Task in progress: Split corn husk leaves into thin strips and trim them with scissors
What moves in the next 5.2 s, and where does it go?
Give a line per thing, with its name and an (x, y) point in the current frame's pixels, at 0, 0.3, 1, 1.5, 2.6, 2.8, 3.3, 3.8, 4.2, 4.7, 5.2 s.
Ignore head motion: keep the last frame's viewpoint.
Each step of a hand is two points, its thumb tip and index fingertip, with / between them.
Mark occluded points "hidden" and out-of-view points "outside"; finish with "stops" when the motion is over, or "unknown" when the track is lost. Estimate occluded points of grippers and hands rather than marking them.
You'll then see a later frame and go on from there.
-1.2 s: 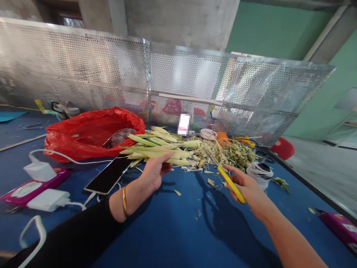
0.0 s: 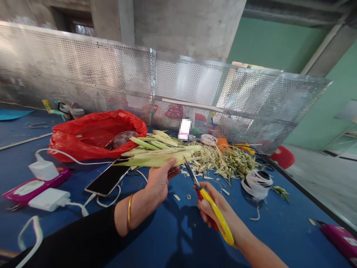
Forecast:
red and yellow handled scissors: (205, 196) (204, 195) (205, 197) (214, 184) (224, 183) stops
pale green corn husk leaf: (156, 160) (158, 165) (159, 165) (164, 163) (187, 172) (187, 172) (187, 169) (190, 166) (194, 171) (185, 163) (190, 163)
left hand: (176, 160)/(172, 158) (182, 165)/(175, 161) (183, 167)/(178, 164) (181, 165)/(178, 163) (189, 176)/(184, 180) (189, 175)/(184, 179) (192, 174)/(187, 177) (194, 181)/(190, 180) (192, 182)/(185, 185) (190, 176)/(186, 176) (196, 182)/(192, 179)
right hand: (198, 199)/(196, 190) (194, 197)/(196, 190) (195, 196)/(196, 191) (204, 182)/(207, 179) (191, 189)/(192, 189) (193, 192)/(192, 191) (190, 188)/(194, 192) (203, 174)/(205, 180) (244, 158)/(243, 158) (245, 156)/(240, 158) (195, 184)/(196, 184)

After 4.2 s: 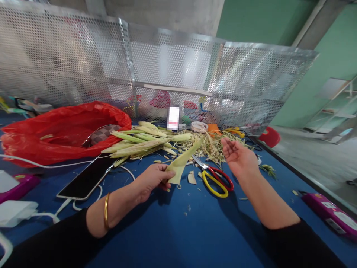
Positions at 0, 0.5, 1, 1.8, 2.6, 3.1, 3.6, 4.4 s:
pale green corn husk leaf: (181, 161) (171, 154) (176, 153) (180, 161) (180, 165) (180, 162) (181, 172) (181, 191)
left hand: (179, 173)/(173, 177) (177, 167)/(174, 168) (183, 173)/(180, 170) (190, 181)/(187, 179) (188, 176)/(187, 176) (189, 178)/(186, 177) (188, 177)/(186, 177) (189, 177)/(184, 184)
right hand: (233, 142)/(232, 142) (234, 140)/(229, 142) (182, 175)/(184, 174) (181, 181)/(177, 184) (179, 181)/(177, 185) (186, 182)/(188, 188) (182, 176)/(180, 182) (183, 175)/(186, 183)

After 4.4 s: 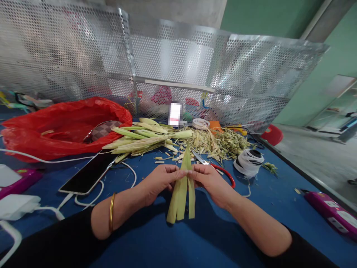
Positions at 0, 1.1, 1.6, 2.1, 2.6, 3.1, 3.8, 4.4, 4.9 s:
pale green corn husk leaf: (182, 188) (171, 202) (174, 196) (180, 199) (200, 173) (196, 171) (184, 162) stops
narrow corn husk strip: hidden (225, 166) (215, 181) (204, 198) stops
left hand: (190, 174)/(185, 181) (187, 175)/(175, 179) (185, 169)/(174, 175) (182, 165)/(179, 176) (164, 150)/(164, 154) (182, 163)/(182, 156) (188, 171)/(184, 177) (188, 176)/(188, 174) (187, 178)/(185, 176)
right hand: (184, 171)/(188, 179) (220, 150)/(222, 157) (205, 163)/(213, 174) (174, 187)/(177, 191) (198, 160)/(196, 166) (195, 162)/(193, 167) (186, 176)/(189, 179) (186, 175)/(189, 180) (188, 172)/(191, 180)

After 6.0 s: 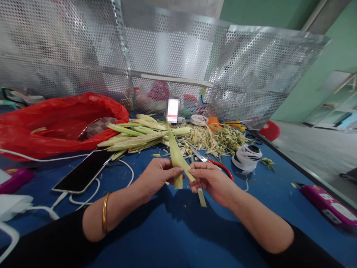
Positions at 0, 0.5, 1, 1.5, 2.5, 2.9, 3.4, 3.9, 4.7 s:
pale green corn husk leaf: (177, 159) (182, 170) (183, 173) (184, 186) (177, 205) (175, 200) (184, 192) (189, 195) (182, 178)
wider corn husk strip: hidden hidden hidden hidden (227, 160) (267, 156) (199, 185) (186, 172) (196, 162)
left hand: (188, 170)/(186, 171) (192, 175)/(191, 183) (192, 173)/(189, 180) (193, 182)/(192, 189) (191, 176)/(179, 183) (185, 170)/(175, 180) (190, 172)/(179, 179) (186, 169)/(178, 175) (186, 163)/(178, 168)
right hand: (189, 171)/(192, 177) (183, 169)/(190, 178) (189, 174)/(187, 176) (187, 167)/(187, 176) (220, 147)/(224, 156) (266, 137)/(263, 143) (191, 169)/(192, 178) (184, 185)/(188, 182) (183, 187)/(188, 193)

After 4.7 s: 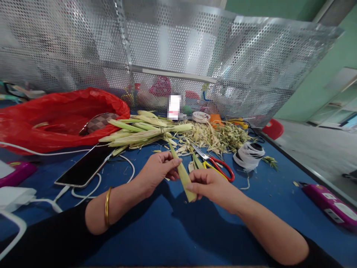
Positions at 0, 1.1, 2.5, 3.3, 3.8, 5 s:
pale green corn husk leaf: (183, 174) (188, 165) (190, 165) (188, 166) (188, 167) (259, 155)
left hand: (186, 159)/(179, 164) (196, 178)/(195, 186) (194, 176)/(188, 181) (191, 179)/(197, 180) (192, 176)/(191, 182) (151, 143)/(147, 144)
right hand: (184, 183)/(188, 189) (189, 175)/(192, 177) (187, 180)/(192, 178) (191, 182)/(193, 178) (190, 178)/(193, 180) (260, 155)/(260, 158)

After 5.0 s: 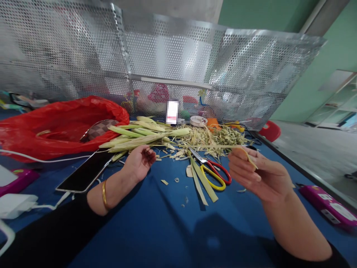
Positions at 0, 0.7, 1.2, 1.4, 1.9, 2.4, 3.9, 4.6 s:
pale green corn husk leaf: (248, 158) (312, 122) (214, 152) (197, 159) (178, 188) (154, 211) (165, 234) (187, 191)
left hand: (150, 148)/(146, 149) (144, 147)/(140, 148) (178, 143)/(177, 141) (185, 142)/(187, 153) (179, 145)/(180, 145) (196, 167)/(195, 173) (199, 180)/(196, 186) (186, 153)/(182, 156)
right hand: (248, 158)/(249, 161) (327, 147)/(345, 142) (214, 161)/(219, 166) (201, 173)/(209, 179) (181, 210)/(187, 212) (211, 161)/(207, 151) (226, 148)/(220, 146) (204, 172)/(202, 173)

